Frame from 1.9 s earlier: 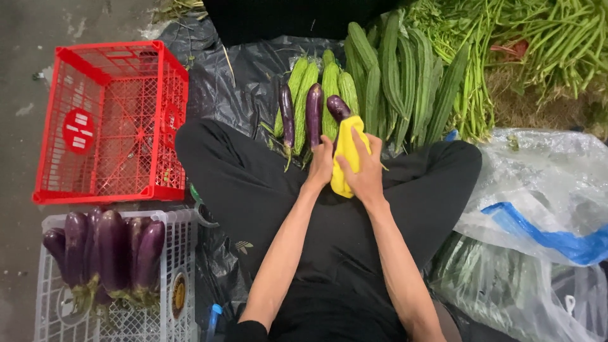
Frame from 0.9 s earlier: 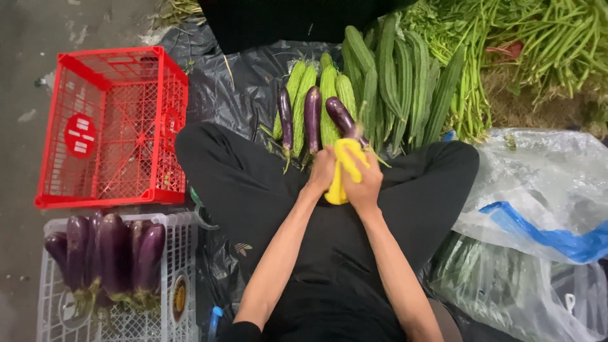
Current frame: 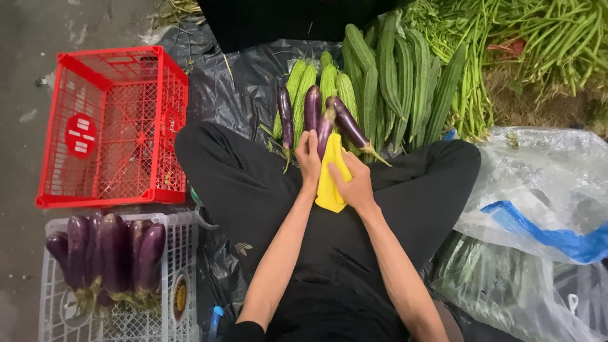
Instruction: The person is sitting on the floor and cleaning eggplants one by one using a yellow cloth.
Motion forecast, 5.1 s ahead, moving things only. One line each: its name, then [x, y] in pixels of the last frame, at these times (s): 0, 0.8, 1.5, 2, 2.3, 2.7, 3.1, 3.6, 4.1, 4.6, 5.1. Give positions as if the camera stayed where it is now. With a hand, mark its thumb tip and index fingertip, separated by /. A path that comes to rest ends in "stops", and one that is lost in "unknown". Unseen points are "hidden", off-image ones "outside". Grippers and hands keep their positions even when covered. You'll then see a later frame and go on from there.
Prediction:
yellow cloth: [332, 175] [334, 175] [319, 169] [363, 156] [368, 157] [361, 163] [356, 162] [365, 163] [361, 160] [362, 162] [369, 157]
curved purple eggplant: [325, 135] [328, 137] [313, 135] [348, 148] [344, 159] [341, 168] [337, 182] [344, 179] [342, 175] [339, 183] [354, 151]
left hand: [313, 131]/[321, 147] [319, 130]/[324, 147] [311, 132]/[314, 148] [347, 139]/[346, 145] [348, 135]/[352, 143] [350, 129]/[346, 143] [348, 147]/[350, 166] [357, 160]/[356, 181] [352, 153]/[352, 172] [354, 155]/[357, 177] [356, 147]/[356, 148]
right hand: [328, 161]/[332, 155] [333, 163]/[338, 152] [322, 165]/[333, 140] [368, 149]/[385, 135] [368, 150]/[374, 143] [355, 154]/[373, 146] [345, 158]/[358, 157] [380, 146]/[367, 167] [367, 149]/[365, 158] [356, 148]/[364, 159] [386, 149]/[370, 151]

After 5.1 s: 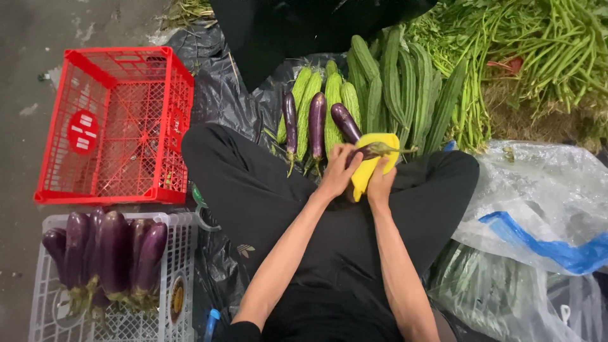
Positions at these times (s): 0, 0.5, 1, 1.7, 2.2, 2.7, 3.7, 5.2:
yellow cloth: [372, 162] [331, 176] [349, 178] [361, 171] [354, 166] [355, 164] [355, 165] [362, 165]
curved purple eggplant: [358, 157] [313, 148] [304, 146] [341, 150] [186, 202] [39, 309] [39, 279] [74, 268]
left hand: [360, 152]/[360, 153] [302, 129]/[302, 126] [285, 126]/[303, 134] [355, 155]/[344, 137] [203, 190]/[185, 181] outside/[7, 295] [24, 301]/outside [303, 138]/[293, 139]
right hand: [389, 155]/[374, 158] [332, 183]/[331, 178] [358, 175]/[362, 179] [368, 158]/[371, 156] [357, 156]/[357, 149] [366, 158]/[365, 146] [367, 156]/[366, 146] [375, 154]/[377, 152]

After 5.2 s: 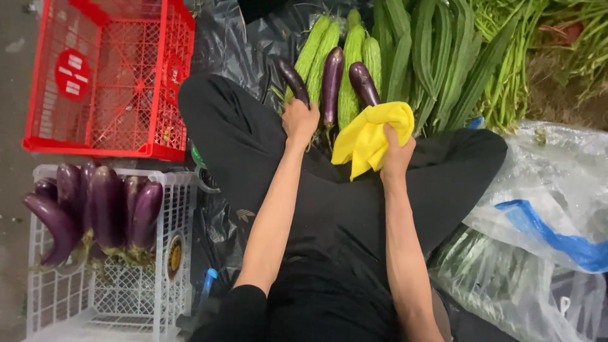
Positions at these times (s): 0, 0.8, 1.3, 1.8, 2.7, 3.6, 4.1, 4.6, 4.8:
yellow cloth: [372, 136] [379, 140] [393, 137] [390, 123] [402, 141] [400, 144] [394, 154] [407, 141] [401, 142]
slender dark purple eggplant: [295, 85] [383, 133] [386, 131] [370, 123] [383, 145] [378, 146] [371, 156] [381, 139] [382, 139]
left hand: [310, 101]/[299, 102] [368, 163]/[355, 156] [361, 153]/[367, 149] [349, 146]/[360, 124] [356, 157]/[369, 144] [348, 154]/[352, 148] [351, 165]/[346, 163] [360, 145]/[354, 134] [359, 152]/[348, 153]
right hand: [388, 125]/[391, 123] [376, 132]/[389, 131] [401, 131]/[404, 149] [387, 123]/[421, 100] [411, 126]/[416, 123] [418, 133]/[416, 125] [411, 147]/[396, 138] [446, 132]/[418, 126] [421, 125]/[405, 123]

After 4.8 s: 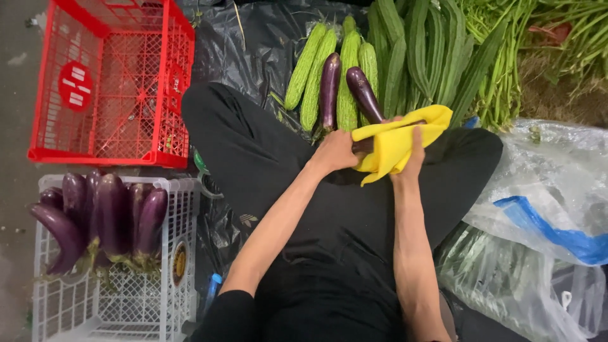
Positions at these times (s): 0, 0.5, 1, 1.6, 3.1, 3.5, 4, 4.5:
yellow cloth: [399, 142] [381, 139] [370, 138] [398, 136] [385, 141] [404, 137] [417, 133] [365, 140]
slender dark purple eggplant: [380, 139] [388, 120] [382, 119] [410, 122] [420, 124] [420, 129] [388, 128] [400, 121]
left hand: [358, 153]/[347, 153] [362, 149]/[354, 158] [368, 157]/[359, 154] [367, 152]/[350, 156] [369, 153]/[364, 147] [358, 149]/[348, 151] [336, 143]/[329, 149] [358, 141]/[342, 146]
right hand: [418, 125]/[402, 123] [376, 131]/[397, 124] [363, 132]/[383, 125] [400, 123]/[412, 124] [383, 132]/[408, 122] [410, 123]/[431, 124] [432, 122]/[435, 122] [357, 137]/[378, 121]

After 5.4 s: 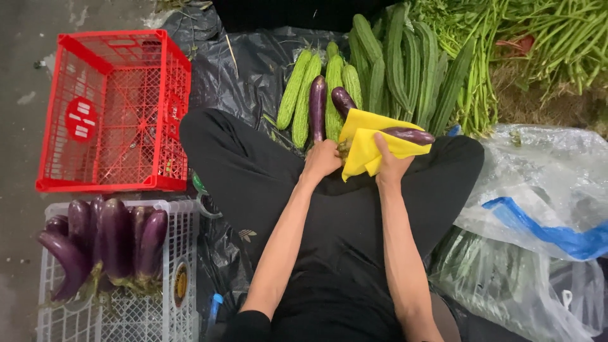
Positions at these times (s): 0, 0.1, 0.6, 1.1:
yellow cloth: [375, 144] [375, 143] [385, 139] [393, 139]
right hand: [373, 136]/[398, 131] [374, 135]/[400, 131] [387, 130]/[409, 132] [394, 128]/[412, 133]

